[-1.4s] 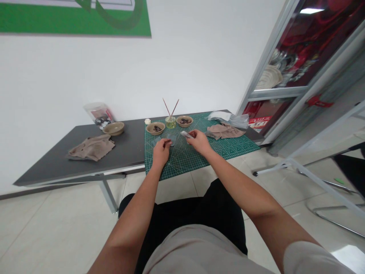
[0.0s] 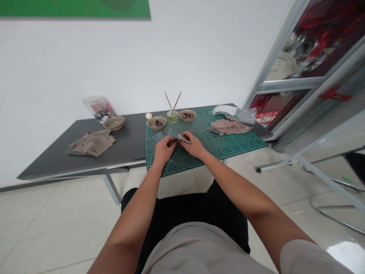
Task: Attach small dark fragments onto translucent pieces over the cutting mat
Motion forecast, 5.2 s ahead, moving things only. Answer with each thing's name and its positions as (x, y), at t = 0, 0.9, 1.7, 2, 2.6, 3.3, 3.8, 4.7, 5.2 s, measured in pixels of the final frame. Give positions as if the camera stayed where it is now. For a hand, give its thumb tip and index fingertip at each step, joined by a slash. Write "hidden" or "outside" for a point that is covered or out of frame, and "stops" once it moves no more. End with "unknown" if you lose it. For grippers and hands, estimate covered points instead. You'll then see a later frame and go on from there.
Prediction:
brown sanding pad: (184, 139) (200, 125) (193, 131) stops
gray sanding pad: (173, 132) (173, 132) (175, 136) (175, 135) (179, 140) (180, 137) (180, 137) (182, 137) (183, 136)
right hand: (181, 142)/(180, 141) (197, 128)/(195, 126) (176, 143)/(168, 133) (175, 138)/(174, 134) (176, 138)/(178, 136) (174, 141)/(177, 139) (173, 139)/(179, 139) (176, 140)/(178, 137) (176, 141)/(178, 140)

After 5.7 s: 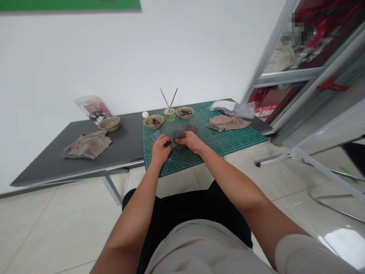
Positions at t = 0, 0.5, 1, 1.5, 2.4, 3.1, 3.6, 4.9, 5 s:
small dark wooden piece: (169, 143) (169, 142) (169, 140) (168, 139) (169, 144) (170, 143) (167, 139) (179, 142) (179, 142)
gray sanding pad: (177, 138) (179, 136) (180, 135) (179, 138) (179, 142) (180, 142) (185, 133) (182, 145) (182, 144)
left hand: (173, 143)/(173, 145) (172, 143)/(172, 142) (173, 142)/(171, 139) (171, 141)/(170, 138) (171, 145)/(174, 145) (174, 144)/(174, 144) (172, 140)/(170, 138) (179, 147)/(181, 143) (179, 146)/(182, 142)
right hand: (173, 142)/(174, 141) (174, 142)/(175, 140) (177, 138)/(179, 134) (176, 138)/(177, 137) (173, 143)/(176, 142) (174, 141)/(178, 140) (180, 133)/(181, 132) (182, 143)/(180, 141) (184, 143)/(181, 142)

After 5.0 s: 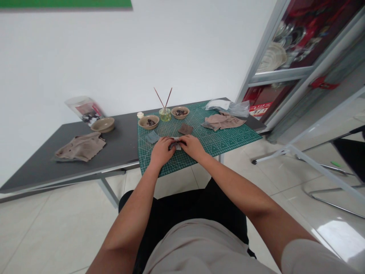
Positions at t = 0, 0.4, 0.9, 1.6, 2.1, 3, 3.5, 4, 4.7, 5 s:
small dark wooden piece: (175, 142) (172, 142) (170, 142) (171, 142) (172, 142) (172, 141) (174, 143) (172, 141) (167, 140) (167, 139)
left hand: (174, 146)/(177, 142) (172, 146)/(175, 139) (170, 145)/(173, 138) (170, 146)/(173, 139) (170, 145)/(173, 139) (168, 146)/(171, 135) (168, 146)/(173, 139) (171, 145)/(174, 141) (169, 141)/(171, 140) (169, 141)/(170, 138)
right hand: (180, 143)/(176, 142) (176, 145)/(177, 146) (176, 145)/(177, 146) (175, 145)/(176, 145) (172, 146)/(173, 146) (171, 145)/(173, 146) (175, 145)/(176, 146) (173, 144)/(173, 145) (174, 143)/(177, 134) (174, 144)/(175, 135)

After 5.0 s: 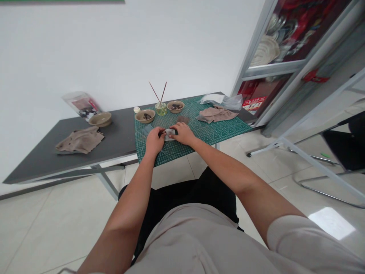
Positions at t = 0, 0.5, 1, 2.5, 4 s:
small dark wooden piece: (162, 132) (153, 130) (142, 132) (153, 131) (159, 135)
gray sanding pad: (169, 134) (162, 124) hidden hidden hidden
blue-gray sanding pad: hidden hidden (151, 132) (161, 131) (165, 132)
left hand: (164, 135)/(165, 132) (154, 133)/(157, 129) (140, 133)/(143, 129) (155, 130)/(156, 131) (162, 137)/(163, 133)
right hand: (169, 137)/(170, 129) (167, 122)/(162, 121) (152, 135)/(147, 127) (160, 129)/(162, 128) (163, 133)/(165, 131)

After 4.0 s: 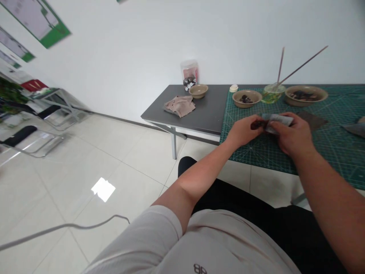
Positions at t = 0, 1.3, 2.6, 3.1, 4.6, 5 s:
blue-gray sanding pad: (278, 123) (268, 122) (268, 121) (270, 120) (276, 119) (271, 121)
left hand: (264, 128)/(267, 124) (259, 125)/(259, 124) (257, 125)/(260, 123) (259, 124)/(262, 122) (265, 125)/(263, 124) (258, 127)/(259, 130)
right hand: (270, 123)/(274, 121) (266, 124)/(260, 119) (264, 120)/(264, 120) (267, 119)/(266, 120) (273, 117)/(269, 118) (264, 122)/(266, 121)

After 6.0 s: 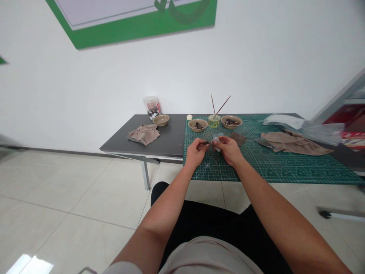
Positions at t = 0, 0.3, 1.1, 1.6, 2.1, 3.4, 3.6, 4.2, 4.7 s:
small dark wooden piece: (204, 144) (205, 145) (205, 145) (207, 147) (197, 140) (206, 144) (208, 147) (207, 149) (206, 150)
blue-gray sanding pad: (216, 143) (214, 143) (214, 142) (215, 145) hidden (210, 145) (209, 147) (206, 153) (204, 152)
left hand: (208, 146)/(207, 145) (207, 148)/(208, 146) (208, 148)/(209, 146) (208, 149)/(208, 149) (201, 141)/(200, 137) (206, 146)/(208, 145) (204, 148)/(207, 148) (201, 153)/(207, 148) (202, 153)/(206, 147)

